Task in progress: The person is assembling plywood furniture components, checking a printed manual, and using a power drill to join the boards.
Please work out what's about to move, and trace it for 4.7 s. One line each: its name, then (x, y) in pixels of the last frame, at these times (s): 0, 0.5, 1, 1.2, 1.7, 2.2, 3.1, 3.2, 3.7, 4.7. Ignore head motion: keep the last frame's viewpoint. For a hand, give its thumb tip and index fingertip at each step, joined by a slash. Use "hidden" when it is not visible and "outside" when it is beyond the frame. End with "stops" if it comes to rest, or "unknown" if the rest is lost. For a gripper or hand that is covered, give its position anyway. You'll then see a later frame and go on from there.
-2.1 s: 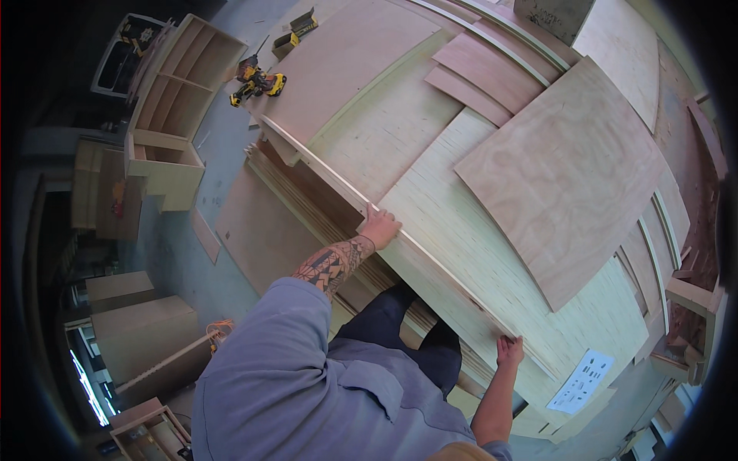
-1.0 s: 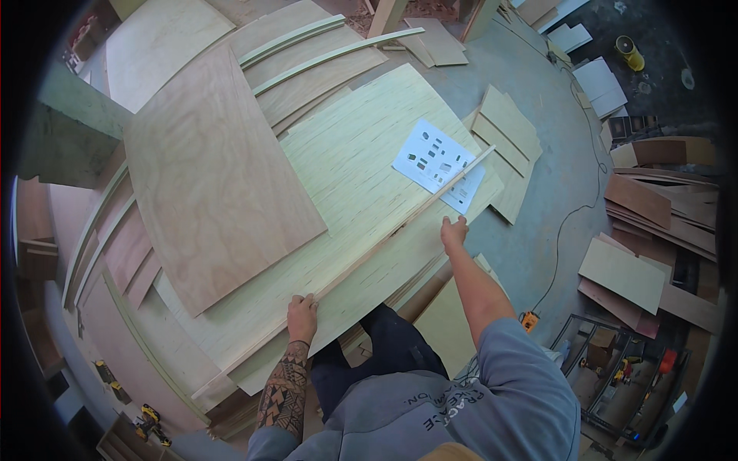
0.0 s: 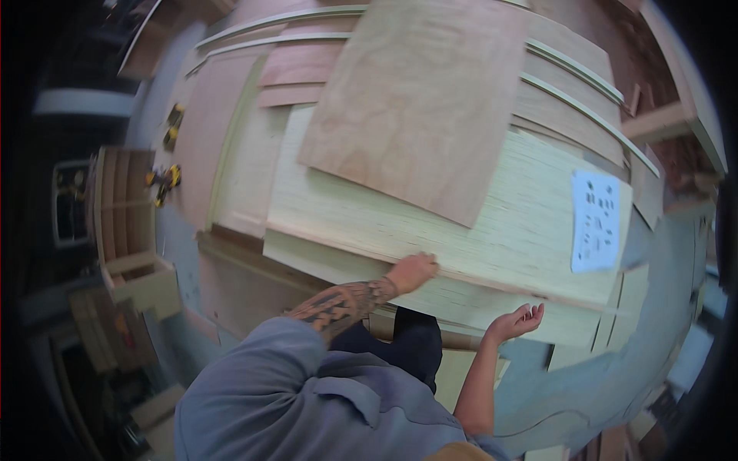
long thin wooden strip: (459, 277) (399, 263) (406, 258) (442, 276) stops
large plywood panel: (421, 98) (421, 98) (419, 94) (419, 96) (408, 94) (367, 131) (360, 126) (358, 125) (351, 128) (344, 124)
left hand: (433, 276)/(431, 271) (370, 257)/(369, 230) (346, 241)/(344, 233) (355, 224)/(351, 208) (312, 163)/(300, 151) (277, 218)/(274, 208) (275, 218)/(275, 203) (274, 216)/(274, 201) (272, 218)/(271, 207) (273, 219)/(272, 213)
right hand: (530, 307)/(542, 305) (479, 209)/(495, 209) (483, 206)/(497, 210) (486, 211)/(501, 213) (480, 216)/(499, 214) (431, 251)/(451, 245) (436, 269)/(450, 241) (442, 265)/(455, 236) (438, 263)/(446, 235) (444, 266)/(455, 237)

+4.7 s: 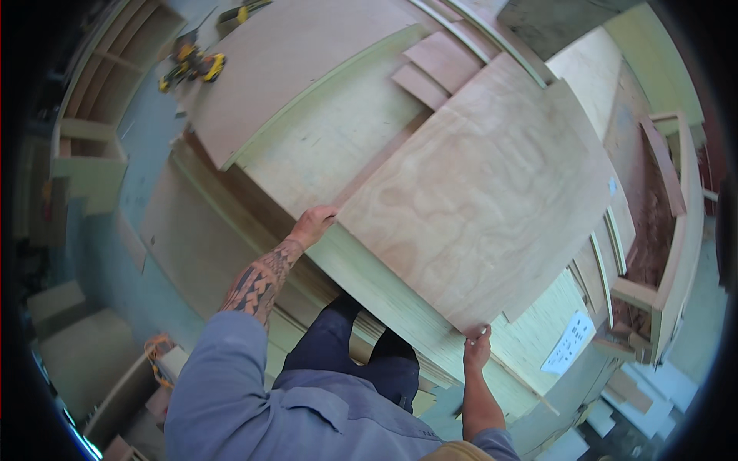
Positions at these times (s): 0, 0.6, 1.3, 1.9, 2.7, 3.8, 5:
large plywood panel: (479, 190) (492, 201) (497, 205) (487, 188) (494, 193) (483, 183) (489, 174)
left hand: (334, 219)/(337, 212) (325, 215)/(322, 206) (320, 208)/(316, 200) (334, 220)/(332, 214) (344, 223)/(344, 214) (343, 230)/(346, 218) (189, 95)/(189, 97)
right hand: (469, 340)/(491, 324) (464, 341)/(483, 325) (461, 331)/(460, 334) (470, 337)/(471, 339) (471, 338)/(469, 344) (365, 243)/(384, 221) (381, 256)/(392, 237)

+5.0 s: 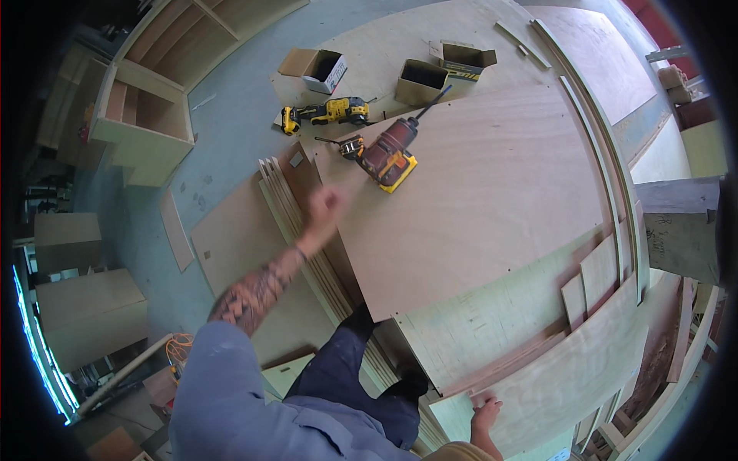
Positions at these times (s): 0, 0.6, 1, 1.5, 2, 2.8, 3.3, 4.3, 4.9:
open white cardboard screw box: (319, 70) (318, 74) (293, 120) (445, 283) (451, 277) (458, 288) stops
red and yellow cordless drill: (389, 154) (389, 154) (389, 154) (389, 154) (389, 154) (389, 154) (388, 149) (438, 450) (435, 434)
left hand: (344, 197)/(342, 198) (328, 95)/(322, 88) (292, 154)/(284, 152) (412, 305)/(413, 303) (439, 287)/(437, 279) (440, 310)/(434, 308) (390, 158)/(388, 142) (425, 448)/(423, 433) (429, 437)/(426, 421)
right hand: (476, 410)/(490, 400) (475, 415)/(489, 404) (473, 412)/(486, 401) (470, 406)/(485, 396) (467, 400)/(483, 390) (440, 322)/(449, 310) (412, 353)/(413, 353) (461, 405)/(459, 403) (461, 396)/(458, 392)

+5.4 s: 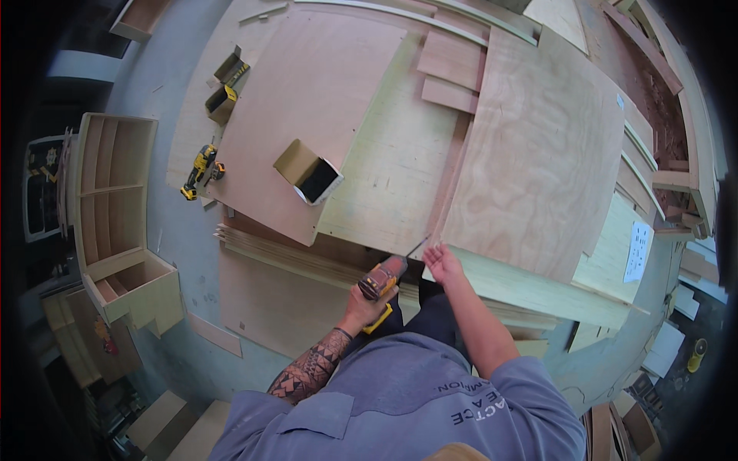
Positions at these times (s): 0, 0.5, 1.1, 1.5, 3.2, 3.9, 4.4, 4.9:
red and yellow cordless drill: (382, 282) (371, 282) (395, 279) (407, 279) (428, 265) (418, 263) stops
small black screw: (427, 237) (415, 238) (433, 244) (439, 247) (444, 239) stops
left hand: (397, 290)/(382, 273) (383, 291)/(374, 285) (403, 291)/(392, 281) (410, 291)/(398, 282) (422, 276)/(414, 262) (415, 272)/(409, 256) (426, 273)/(413, 260) (426, 276)/(413, 268)
right hand: (443, 240)/(436, 242) (461, 242)/(460, 241) (458, 241)/(456, 243) (454, 241)/(453, 242) (421, 243)/(420, 246) (426, 238)/(426, 240) (438, 242)/(440, 245) (443, 241)/(445, 245)

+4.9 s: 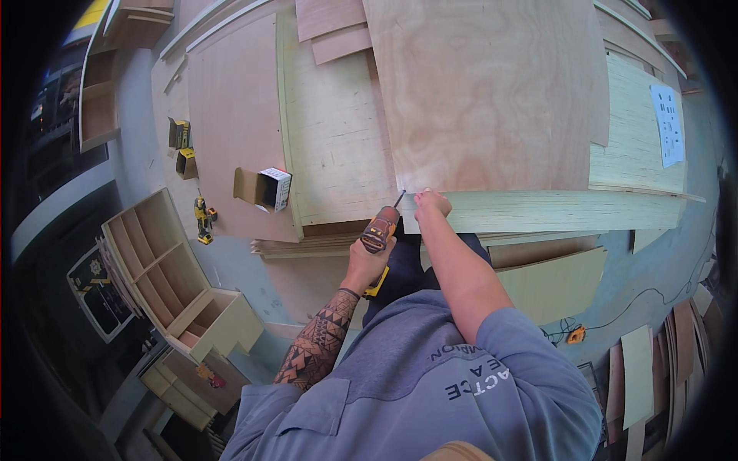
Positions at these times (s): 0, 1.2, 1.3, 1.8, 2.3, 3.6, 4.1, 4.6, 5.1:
red and yellow cordless drill: (379, 232) (339, 213) (339, 213) (339, 213) (342, 213) (481, 224) (515, 210) (535, 191) (541, 185)
small black screw: hidden hidden hidden hidden (296, 223) (545, 196) (555, 198) (569, 181) (570, 180)
left hand: (393, 240)/(383, 233) (288, 177)/(279, 174) (284, 176)/(279, 172) (270, 180)/(271, 181) (307, 227)/(305, 215) (514, 248)/(510, 243) (557, 243)/(550, 231) (572, 223)/(563, 207) (577, 220)/(564, 207)
right hand: (423, 188)/(429, 190) (383, 245)/(390, 245) (385, 245)/(391, 245) (390, 249)/(399, 250) (339, 221)/(338, 244) (559, 200)/(555, 196) (569, 199)/(566, 196) (558, 176)/(555, 172) (556, 175)/(554, 170)

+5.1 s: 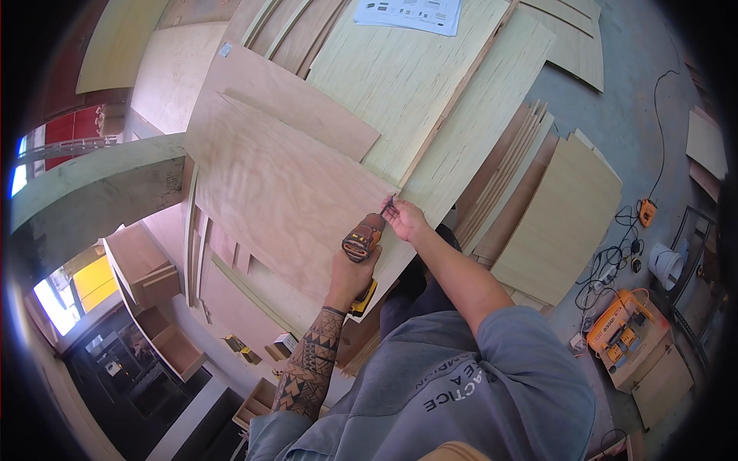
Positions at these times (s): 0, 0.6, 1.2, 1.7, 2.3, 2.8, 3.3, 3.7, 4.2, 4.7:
red and yellow cordless drill: (363, 239) (370, 238) (369, 237) (376, 237) (374, 300) (362, 329) (360, 316) (359, 300) (358, 299) (353, 298)
small black screw: hidden hidden hidden hidden hidden (376, 270) (367, 260) (358, 263) (356, 263) (346, 267)
left hand: (378, 250)/(371, 247) (383, 248)/(373, 240) (379, 246)/(372, 240) (387, 241)/(379, 235) (376, 309)/(372, 300) (364, 340)/(361, 333) (360, 328)/(355, 321) (358, 313)/(354, 310) (358, 313)/(353, 308) (352, 308)/(351, 308)
right hand: (394, 196)/(387, 196) (393, 204)/(395, 206) (392, 206)/(394, 206) (390, 209)/(395, 208) (412, 233)/(408, 222) (373, 267)/(376, 251) (369, 258)/(366, 259) (368, 254)/(368, 256) (365, 256)/(364, 258) (381, 229)/(383, 233)

